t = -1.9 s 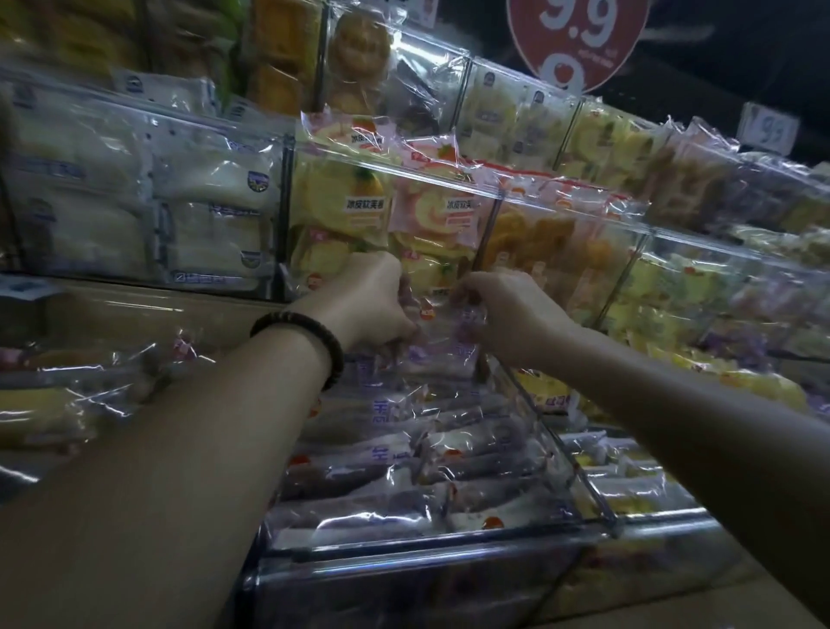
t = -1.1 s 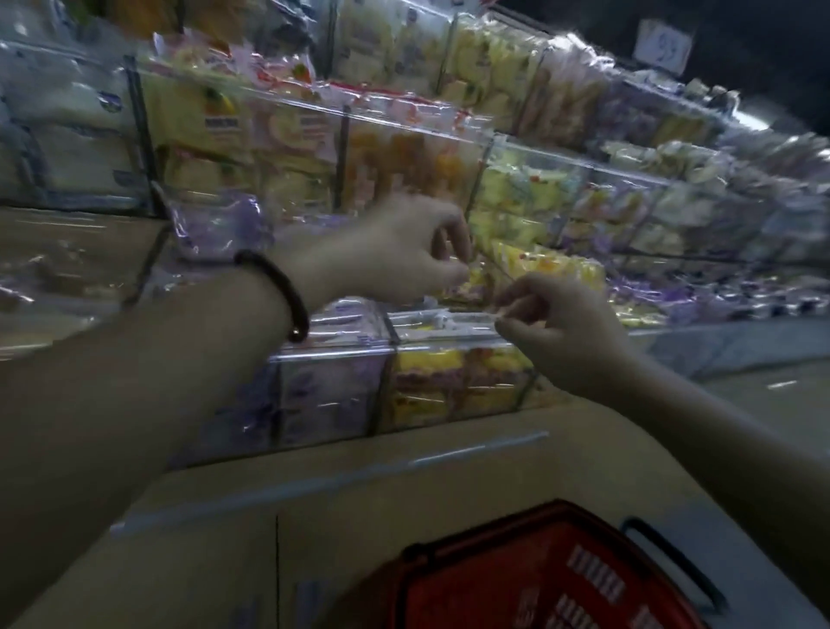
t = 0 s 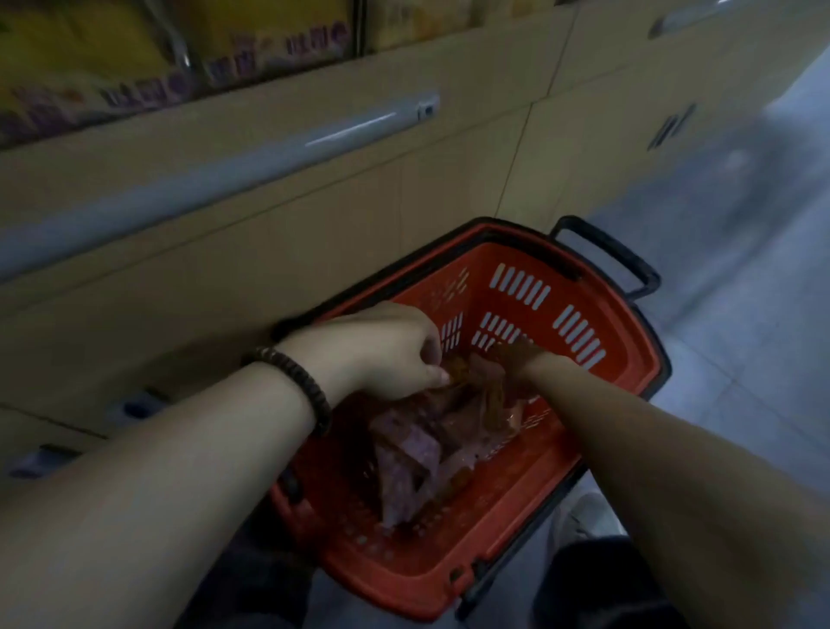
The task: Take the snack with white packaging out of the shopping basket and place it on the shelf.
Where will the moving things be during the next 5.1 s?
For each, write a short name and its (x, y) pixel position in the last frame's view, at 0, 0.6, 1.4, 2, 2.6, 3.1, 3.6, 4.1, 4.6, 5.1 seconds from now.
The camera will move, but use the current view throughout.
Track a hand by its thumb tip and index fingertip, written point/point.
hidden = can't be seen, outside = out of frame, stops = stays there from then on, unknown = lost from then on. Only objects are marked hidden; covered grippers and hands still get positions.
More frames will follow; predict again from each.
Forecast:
yellow toast roll pack: hidden (471, 387) (408, 396) (449, 364) (483, 182) (466, 122) hidden hidden outside outside
yellow toast roll pack: hidden hidden hidden hidden (417, 190) (351, 53) hidden hidden hidden hidden
left hand: (450, 371)/(435, 365) (423, 363)/(409, 358) (403, 356)/(388, 356) (401, 347)/(370, 322) (482, 246)/(476, 219) (492, 164)/(459, 166) unknown
right hand: (484, 390)/(484, 347) (472, 362)/(477, 362) (408, 375)/(418, 373) (446, 324)/(470, 346) (566, 154)/(476, 202) (518, 113)/(546, 101) unknown

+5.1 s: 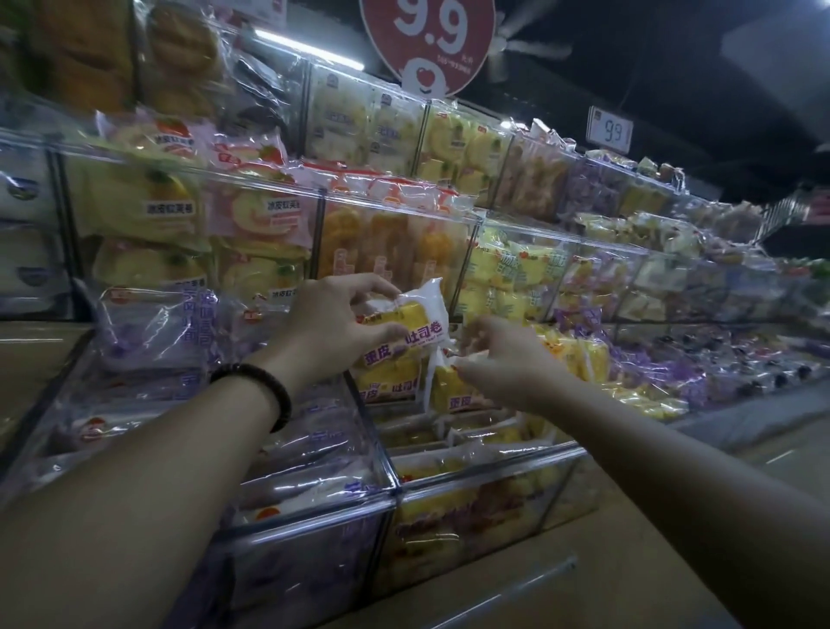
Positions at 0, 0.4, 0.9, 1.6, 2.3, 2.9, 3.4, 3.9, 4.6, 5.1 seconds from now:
yellow toast roll pack: (405, 324) (411, 350) (400, 381) (394, 392) stops
left hand: (407, 330)/(398, 293) (415, 365)/(421, 328) (384, 387)/(402, 356) (597, 496)/(592, 486) outside outside outside outside outside outside
right hand: (457, 368)/(456, 329) (427, 366)/(435, 335) (420, 401)/(405, 370) (616, 514)/(605, 503) outside outside outside outside outside outside

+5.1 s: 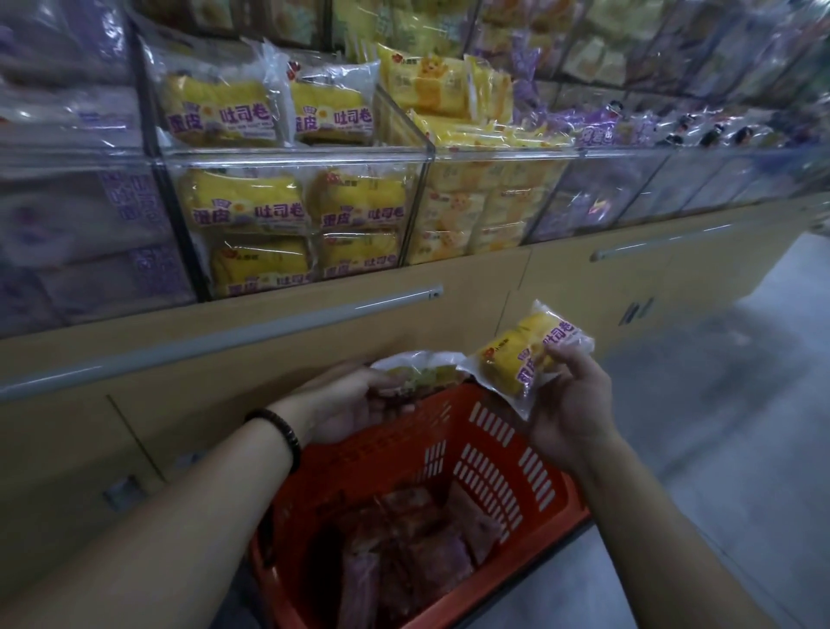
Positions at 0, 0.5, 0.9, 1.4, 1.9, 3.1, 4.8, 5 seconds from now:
yellow toast roll pack: (525, 355) (504, 364) (447, 334) (377, 133) (319, 43) (326, 97) hidden hidden
yellow toast roll pack: (419, 374) (417, 357) (349, 286) (243, 71) (249, 120) (258, 121) hidden hidden
left hand: (406, 383)/(409, 383) (405, 339)/(424, 356) (327, 278)/(334, 266) outside (258, 89)/(266, 64) (251, 142)/(258, 78) (391, 444)/(382, 440) (390, 444)/(382, 440)
right hand: (533, 349)/(508, 339) (497, 356)/(491, 354) (455, 335)/(470, 295) (398, 122)/(452, 112) (337, 22)/(374, 29) (308, 125)/(343, 58) unknown

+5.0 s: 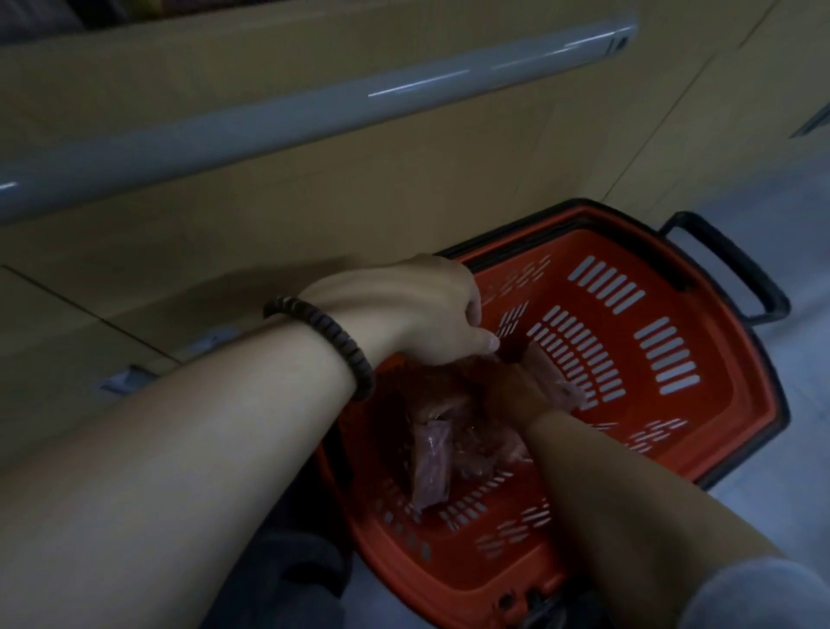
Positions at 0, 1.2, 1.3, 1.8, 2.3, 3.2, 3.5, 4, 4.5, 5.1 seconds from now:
white and purple snack pack: hidden (530, 231) (571, 216) (629, 180) (597, 52) hidden hidden hidden hidden hidden
white snack pack with orange stripe: hidden (762, 239) (764, 217) outside (670, 193) hidden hidden hidden hidden hidden
left hand: (503, 333)/(480, 321) (577, 171)/(526, 211) (639, 177)/(579, 203) (708, 125)/(633, 176) (671, 181)/(653, 167) unknown
right hand: (464, 385)/(462, 374) outside outside/(810, 134) outside outside unknown

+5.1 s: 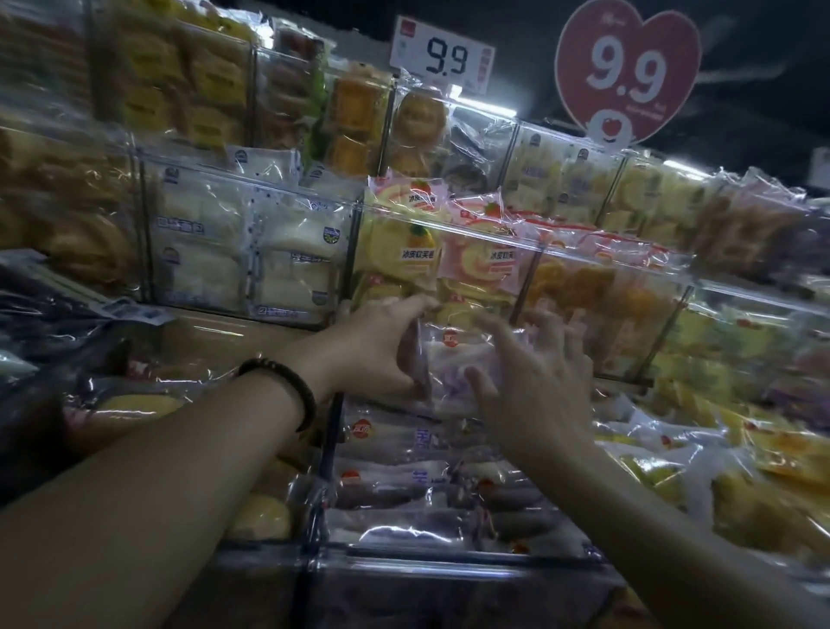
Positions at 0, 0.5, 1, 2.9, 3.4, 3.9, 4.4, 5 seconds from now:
white snack pack with orange stripe: (469, 366) (470, 381) (485, 386) hidden hidden hidden hidden hidden
left hand: (421, 389)/(442, 311) (390, 353)/(423, 302) (408, 383)/(421, 362) unknown
right hand: (467, 366)/(482, 299) (449, 392)/(462, 336) (479, 426)/(509, 351) unknown

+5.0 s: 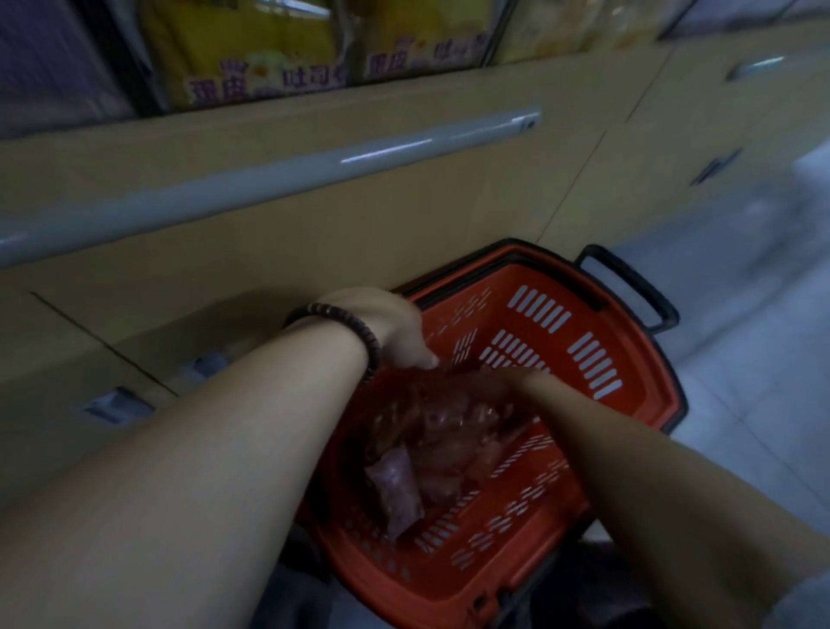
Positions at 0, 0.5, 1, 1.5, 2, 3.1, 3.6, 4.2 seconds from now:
white and purple snack pack: (456, 399) (545, 261) (711, 218) outside hidden hidden hidden hidden
white and purple snack pack: hidden (510, 326) (524, 232) (564, 216) hidden hidden hidden hidden
left hand: (439, 358)/(403, 344) (492, 280)/(513, 338) (519, 187)/(546, 208) (540, 231)/(499, 65) unknown
right hand: (454, 401)/(465, 402) (568, 328)/(567, 278) (715, 273)/(711, 198) outside/(788, 155) unknown

